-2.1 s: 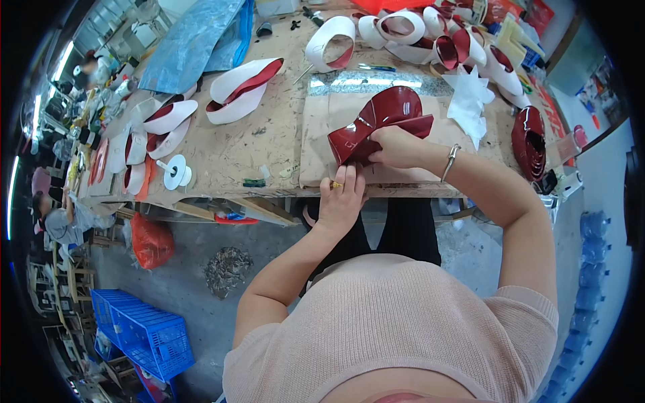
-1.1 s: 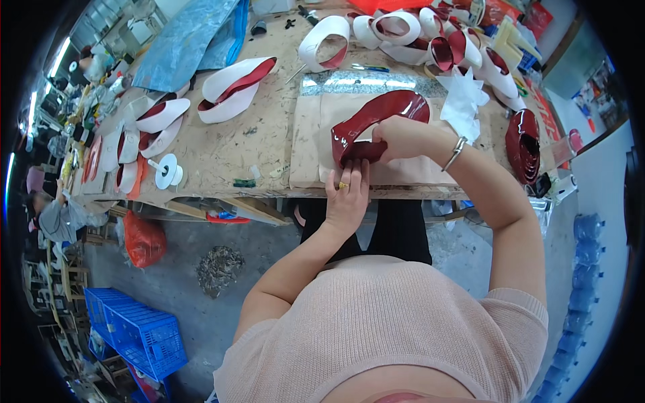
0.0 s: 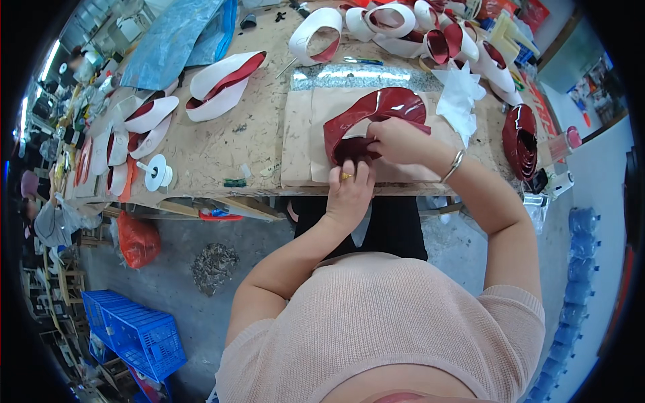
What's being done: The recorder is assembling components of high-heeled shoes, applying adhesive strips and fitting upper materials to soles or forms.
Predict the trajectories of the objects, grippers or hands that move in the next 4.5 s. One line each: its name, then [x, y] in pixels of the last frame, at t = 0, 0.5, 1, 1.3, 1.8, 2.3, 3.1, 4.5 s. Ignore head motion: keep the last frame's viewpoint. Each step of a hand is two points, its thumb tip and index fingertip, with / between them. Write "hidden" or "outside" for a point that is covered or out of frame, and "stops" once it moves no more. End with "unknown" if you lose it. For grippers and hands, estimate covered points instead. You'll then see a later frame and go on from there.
left hand: [368, 192]/[369, 158] [368, 189]/[369, 157] [369, 191]/[370, 157] [370, 191]/[370, 156] [369, 197]/[374, 158] [372, 196]/[374, 157] [345, 200]/[347, 163] [364, 150]/[361, 138]
right hand: [374, 150]/[376, 140] [392, 156]/[391, 142] [386, 156]/[388, 138] [381, 152]/[384, 141] [388, 154]/[386, 142] [388, 150]/[386, 141] [354, 181]/[359, 152] [387, 113]/[365, 117]

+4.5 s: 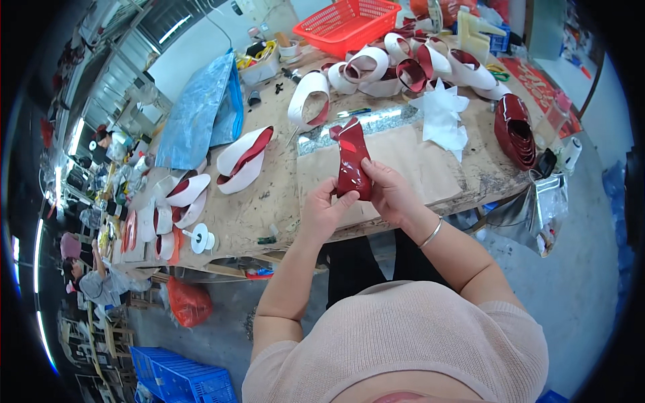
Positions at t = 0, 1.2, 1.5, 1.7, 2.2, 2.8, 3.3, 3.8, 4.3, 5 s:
glossy dark red shoe upper with white lining: [352, 161] [354, 171] [363, 170] [367, 172] [361, 187] [370, 196] [368, 195] [366, 193] [357, 196] [360, 201]
left hand: [357, 194]/[354, 184] [355, 200]/[355, 188] [374, 206]/[369, 193] [382, 207]/[379, 197] [359, 198]/[350, 179] [348, 203]/[342, 196] [349, 192]/[348, 187] [347, 182]/[347, 178] [365, 226]/[350, 209] [372, 231]/[350, 209]
right hand: [369, 158]/[353, 166] [356, 190]/[350, 187] [376, 161]/[360, 171] [380, 153]/[367, 170] [367, 207]/[368, 205] [396, 179]/[396, 168] [385, 178]/[384, 165] [367, 185]/[362, 175] [358, 190]/[347, 184] [350, 188]/[349, 178]

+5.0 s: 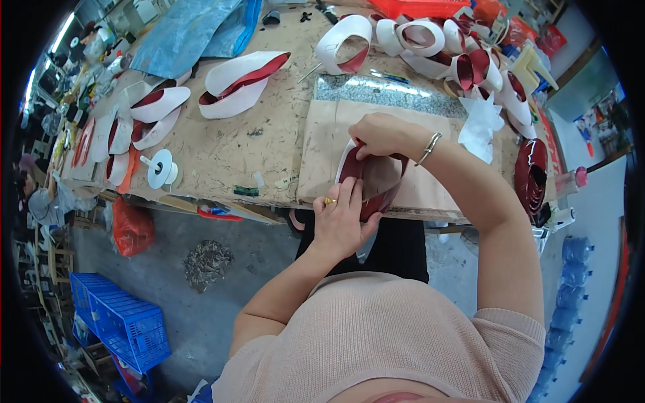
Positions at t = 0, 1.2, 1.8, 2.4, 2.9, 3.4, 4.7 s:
glossy dark red shoe upper with white lining: [371, 176] [374, 172] [376, 178] [395, 165] [402, 170] [402, 166] [410, 172]
left hand: [375, 215]/[359, 182] [354, 180]/[361, 168] [351, 179]/[366, 158] [378, 180]/[384, 166] [375, 178]/[389, 152] [379, 164]/[394, 149] [393, 147]/[392, 143]
right hand: [361, 157]/[363, 144] [376, 157]/[376, 139] [366, 147]/[369, 136] [401, 145]/[399, 131] [393, 142]/[397, 131] [411, 152]/[401, 131] [396, 150]/[398, 140]

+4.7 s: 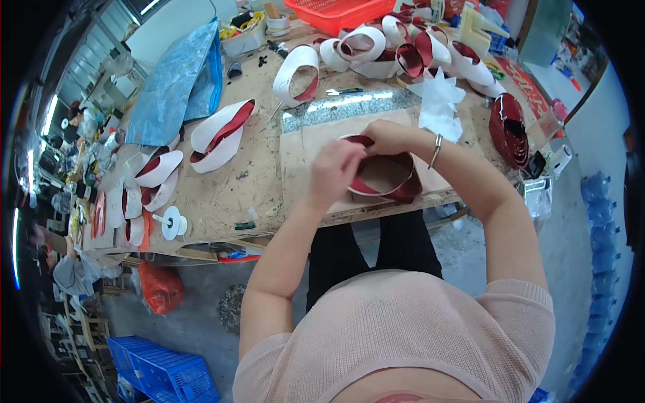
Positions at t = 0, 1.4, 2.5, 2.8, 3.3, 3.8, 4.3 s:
glossy dark red shoe upper with white lining: [383, 171] [376, 172] [375, 170] [378, 172] [398, 163] [389, 176] [389, 172]
left hand: [356, 154]/[355, 151] [372, 178]/[374, 157] [378, 176]/[386, 152] [373, 172]/[379, 151] [387, 140]/[386, 134] [376, 162]/[375, 146] [366, 146]/[358, 137]
right hand: [365, 155]/[367, 146] [391, 155]/[375, 134] [364, 138]/[361, 129] [395, 148]/[400, 147] [392, 127]/[398, 137] [389, 153]/[395, 151] [394, 156]/[409, 149]

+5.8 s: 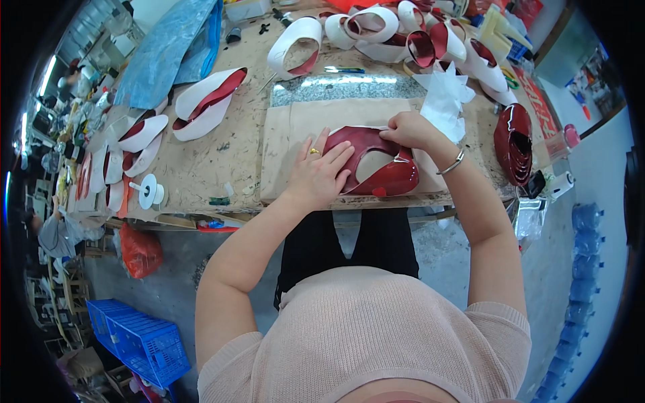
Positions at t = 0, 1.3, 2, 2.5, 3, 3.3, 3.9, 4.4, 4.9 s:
glossy dark red shoe upper with white lining: [373, 163] [366, 165] [364, 164] [366, 161] [373, 157] [371, 156] [332, 108] [348, 120] [341, 118]
left hand: [345, 173]/[351, 149] [346, 174]/[336, 131] [347, 180]/[345, 157] [363, 174]/[357, 140] [379, 161]/[380, 127] [348, 119]/[327, 93] [366, 166]/[345, 126] [390, 174]/[379, 131] [377, 176]/[352, 135]
right hand: [383, 136]/[394, 136] [365, 148]/[356, 135] [356, 142]/[352, 123] [383, 139]/[388, 123] [389, 143]/[400, 133] [389, 138]/[398, 129] [379, 116]/[381, 96] [386, 120]/[390, 95] [374, 87]/[374, 105]

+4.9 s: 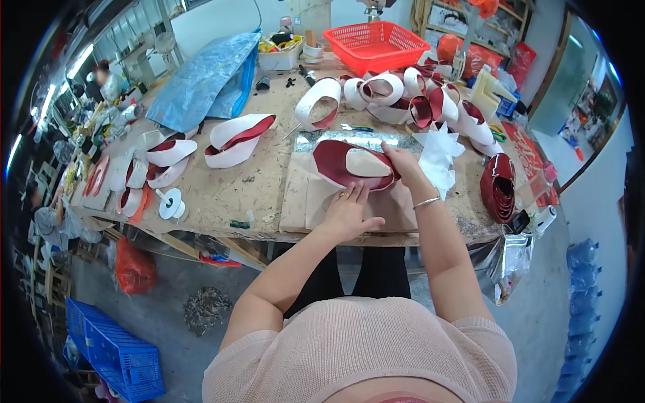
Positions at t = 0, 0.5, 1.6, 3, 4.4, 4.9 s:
glossy dark red shoe upper with white lining: [355, 166] [349, 164] [295, 182] [499, 183] stops
white inside-out shoe upper with red interior: [241, 131] [241, 131] [241, 131] [241, 133] [347, 159] [340, 153]
left hand: [380, 218]/[361, 184] [335, 179]/[318, 159] [293, 200]/[288, 187] [225, 150]/[209, 145] [298, 197]/[289, 173] [420, 160]/[414, 133]
right hand: [382, 144]/[381, 161] [376, 140]/[377, 154] [305, 183]/[298, 192] [402, 209]/[408, 198] [347, 190]/[346, 183] [453, 151]/[455, 149]

